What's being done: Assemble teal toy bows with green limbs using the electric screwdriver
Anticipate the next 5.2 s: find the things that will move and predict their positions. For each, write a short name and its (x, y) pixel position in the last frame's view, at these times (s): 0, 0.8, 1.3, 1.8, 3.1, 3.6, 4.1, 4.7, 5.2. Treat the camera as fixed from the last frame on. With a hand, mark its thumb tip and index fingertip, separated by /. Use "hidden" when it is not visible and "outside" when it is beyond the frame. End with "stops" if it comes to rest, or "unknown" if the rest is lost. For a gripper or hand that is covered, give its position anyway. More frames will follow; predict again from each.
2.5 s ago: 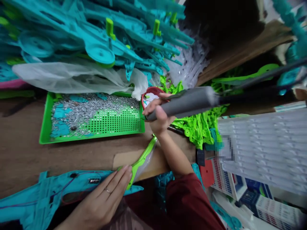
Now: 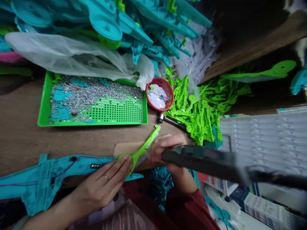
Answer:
grey electric screwdriver: (201, 161) (188, 91) (197, 225) hidden (199, 115) stops
teal bow half with wiring: (46, 177) (44, 175) (43, 177) (48, 177) (19, 182) (10, 188) (22, 181) (23, 180) (27, 178)
green bow limb with clear blade: (143, 148) (140, 151) (140, 152) (138, 152) (125, 154) stops
left hand: (117, 180)/(132, 167) (112, 177)/(129, 163) (117, 177)/(129, 166) (121, 177)/(131, 164) (57, 188)/(67, 174) (53, 194)/(65, 185) (57, 191)/(67, 183) (58, 191)/(69, 184) (61, 189)/(72, 181)
right hand: (169, 164)/(169, 142) (164, 90)/(168, 86) (155, 196)/(145, 194) unknown

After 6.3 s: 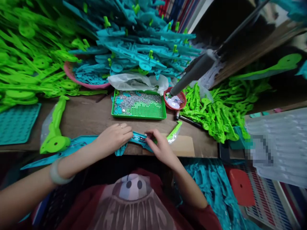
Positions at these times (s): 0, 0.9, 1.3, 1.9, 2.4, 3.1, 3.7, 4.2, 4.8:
left hand: (130, 138)/(128, 140) (132, 137)/(131, 138) (128, 139)/(132, 139) (131, 137)/(130, 140) (131, 136)/(130, 140) (129, 139)/(133, 140) (132, 143)/(130, 143) (130, 143)/(134, 141) (134, 141)/(138, 140)
right hand: (147, 138)/(145, 134) (137, 141)/(136, 141) (142, 139)/(139, 139) (145, 141)/(142, 137) (139, 139)/(137, 134) (141, 142)/(142, 144) (140, 138)/(136, 138) (142, 136)/(142, 139) (149, 141)/(147, 141)

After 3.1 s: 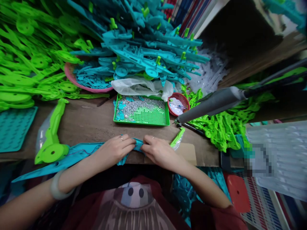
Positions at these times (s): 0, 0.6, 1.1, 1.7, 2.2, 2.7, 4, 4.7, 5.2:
left hand: (131, 147)/(135, 148) (134, 152)/(132, 151) (132, 151)/(136, 149) (136, 149)/(141, 147) (138, 150)/(141, 150) (139, 150)/(141, 150) (135, 151)/(136, 153) stops
right hand: (144, 151)/(145, 153) (143, 146)/(138, 146) (144, 144)/(144, 146) (152, 149)/(149, 149) (150, 146)/(149, 148) (152, 151)/(151, 151) (153, 152)/(150, 152) (153, 154)/(150, 153) (158, 163)/(154, 156)

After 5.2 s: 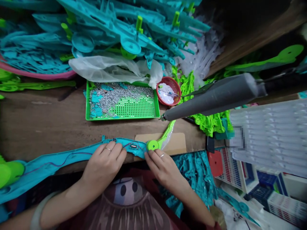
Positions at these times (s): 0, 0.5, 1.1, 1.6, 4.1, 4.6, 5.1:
teal bow half with wiring: (105, 147) (103, 147) (102, 151) (98, 152) (95, 185) stops
teal bow cover shell: hidden hidden hidden hidden (37, 163) (116, 158) (94, 174)
right hand: (148, 162)/(143, 154) (141, 159)/(144, 159) (147, 162)/(140, 157) (144, 168)/(141, 157) (91, 135)/outside (134, 156)/(113, 149) (118, 157)/(95, 151)

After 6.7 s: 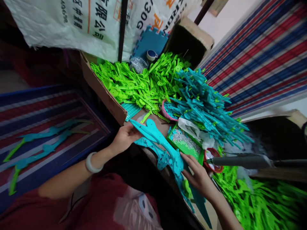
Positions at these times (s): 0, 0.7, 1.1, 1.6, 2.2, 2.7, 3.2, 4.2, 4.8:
green bow limb with clear blade: (145, 118) (145, 118) (145, 118) (145, 118) (145, 118) (145, 118) (150, 125) (150, 127) (152, 126)
left hand: (145, 134)/(145, 128) (143, 145)/(144, 135) (141, 151)/(135, 147) (141, 146)/(138, 143) (133, 138)/(137, 132) (141, 134)/(144, 136) (140, 134)/(143, 140) (142, 138)/(143, 142) (134, 127)/(138, 125)
right hand: (183, 168)/(179, 153) (183, 168)/(180, 155) (187, 170)/(183, 157) (186, 172)/(183, 159) (184, 167)/(178, 154) (186, 167)/(185, 153) (186, 168)/(181, 153) (187, 174)/(182, 158) (186, 170)/(181, 155)

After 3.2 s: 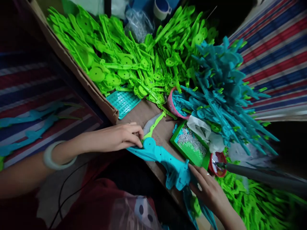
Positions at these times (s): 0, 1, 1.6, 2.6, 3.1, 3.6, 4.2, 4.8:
teal bow cover shell: (181, 174) (182, 178) (183, 175) (177, 169) (177, 172) (182, 178) (189, 185) (196, 190)
green bow limb with clear blade: (196, 206) (196, 206) (196, 206) (196, 206) (196, 206) (196, 206) (212, 207) (205, 198)
left hand: (138, 143)/(142, 151) (141, 148)/(142, 153) (129, 132)/(135, 128) unknown
right hand: (192, 180)/(190, 165) (191, 186)/(190, 170) (191, 182)/(189, 167) (186, 179)/(183, 162) (184, 186)/(189, 175) (195, 194)/(197, 179) (210, 224)/(205, 215) (202, 225)/(193, 217)

